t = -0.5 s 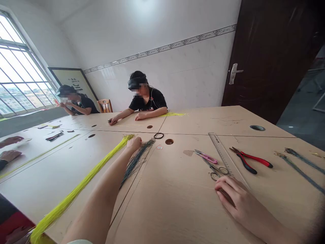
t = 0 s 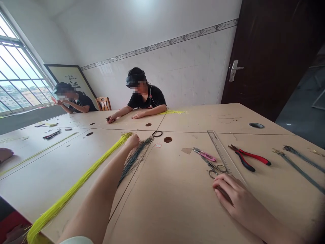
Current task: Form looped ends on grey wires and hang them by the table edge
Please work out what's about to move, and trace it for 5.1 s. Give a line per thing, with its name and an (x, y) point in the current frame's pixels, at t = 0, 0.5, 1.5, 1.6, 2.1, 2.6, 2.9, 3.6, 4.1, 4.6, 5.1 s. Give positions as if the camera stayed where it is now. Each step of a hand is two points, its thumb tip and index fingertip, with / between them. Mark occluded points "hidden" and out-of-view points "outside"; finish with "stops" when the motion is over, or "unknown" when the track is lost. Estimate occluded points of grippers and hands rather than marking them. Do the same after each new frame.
single thin grey wire with brass end: hidden hidden hidden hidden (111, 180) (120, 162) (108, 148) (138, 170) (180, 202) (206, 216) (176, 179)
right hand: (217, 190)/(215, 192) (217, 189)/(215, 192) (217, 190)/(215, 192) (218, 190)/(216, 192) (218, 190)/(216, 192) (220, 191)/(217, 193) (222, 192)/(217, 194) (217, 194)/(218, 193) (221, 192)/(220, 191) (230, 183)/(224, 186) (228, 187)/(222, 189)

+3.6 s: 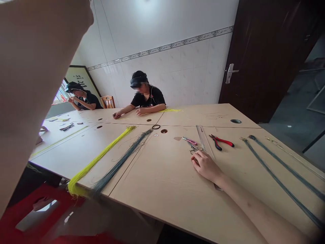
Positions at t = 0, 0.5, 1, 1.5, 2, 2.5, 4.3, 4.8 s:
single thin grey wire with brass end: (141, 143) (164, 155) (181, 170) (164, 149) (164, 149) (164, 148) (160, 161) (165, 154)
right hand: (191, 160)/(192, 161) (193, 158)/(193, 159) (197, 151)/(195, 155) (195, 152)/(193, 156) (197, 151)/(195, 155) (195, 152)/(194, 153) (215, 142)/(213, 144) (211, 148)/(207, 148)

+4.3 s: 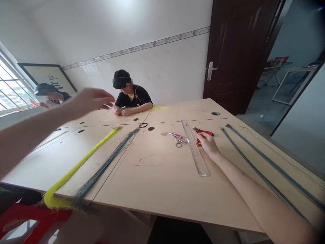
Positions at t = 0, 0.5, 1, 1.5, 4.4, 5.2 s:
single thin grey wire with brass end: (147, 157) (150, 149) (150, 148) (147, 148) (154, 150) (147, 138)
right hand: (196, 133)/(195, 136) (191, 138)/(189, 139) (188, 142)/(186, 145) (187, 142)/(186, 145) unknown

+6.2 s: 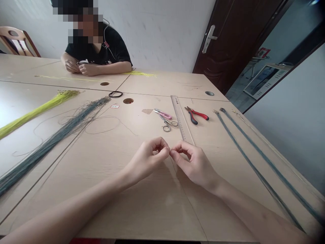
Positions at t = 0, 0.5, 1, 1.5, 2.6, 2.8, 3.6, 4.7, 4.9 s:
clear plastic ruler: (183, 126) (183, 126) (183, 126) (183, 126) (183, 126) (183, 126) (183, 126) (191, 187) (193, 185)
single thin grey wire with brass end: (118, 119) (119, 120) (119, 120) (119, 119) (120, 120) (119, 120) (119, 120) (114, 125) (116, 128)
left hand: (168, 150)/(167, 156) (173, 147)/(170, 157) (173, 149)/(169, 160) (175, 150)/(170, 159) (177, 150)/(173, 161) (176, 150)/(173, 160) (173, 152)/(172, 160) (167, 144)/(167, 150) (166, 144)/(167, 151)
right hand: (172, 153)/(171, 158) (175, 153)/(174, 159) (180, 150)/(181, 157) (175, 154)/(174, 160) (178, 148)/(175, 153) (178, 150)/(176, 154) (177, 151)/(175, 154) (211, 235)/(205, 219) outside

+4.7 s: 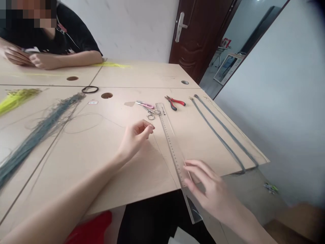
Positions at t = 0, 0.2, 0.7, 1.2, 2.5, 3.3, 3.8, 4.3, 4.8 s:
clear plastic ruler: (175, 155) (176, 152) (176, 157) (244, 156) (200, 149) stops
single thin grey wire with brass end: (102, 117) (103, 119) (99, 117) (95, 115) (130, 119) stops
left hand: (152, 127)/(153, 132) (152, 127)/(153, 132) (153, 128)/(154, 134) (162, 138)/(162, 143) (175, 157)/(179, 160) (175, 159)/(179, 162) stops
right hand: (190, 179)/(187, 173) (200, 183)/(213, 204) (187, 199)/(190, 208) (189, 171)/(192, 177) (189, 156)/(193, 152) stops

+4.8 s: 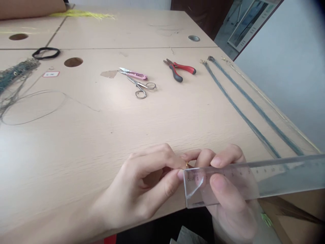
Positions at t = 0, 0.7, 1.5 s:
clear plastic ruler: (267, 179) (226, 68) (162, 85)
single thin grey wire with brass end: (65, 95) outside outside
left hand: (180, 175)/(190, 188) (163, 139)/(162, 153) (161, 144)/(163, 155)
right hand: (217, 174)/(225, 172) (218, 133)/(209, 138) (170, 104)/(177, 109)

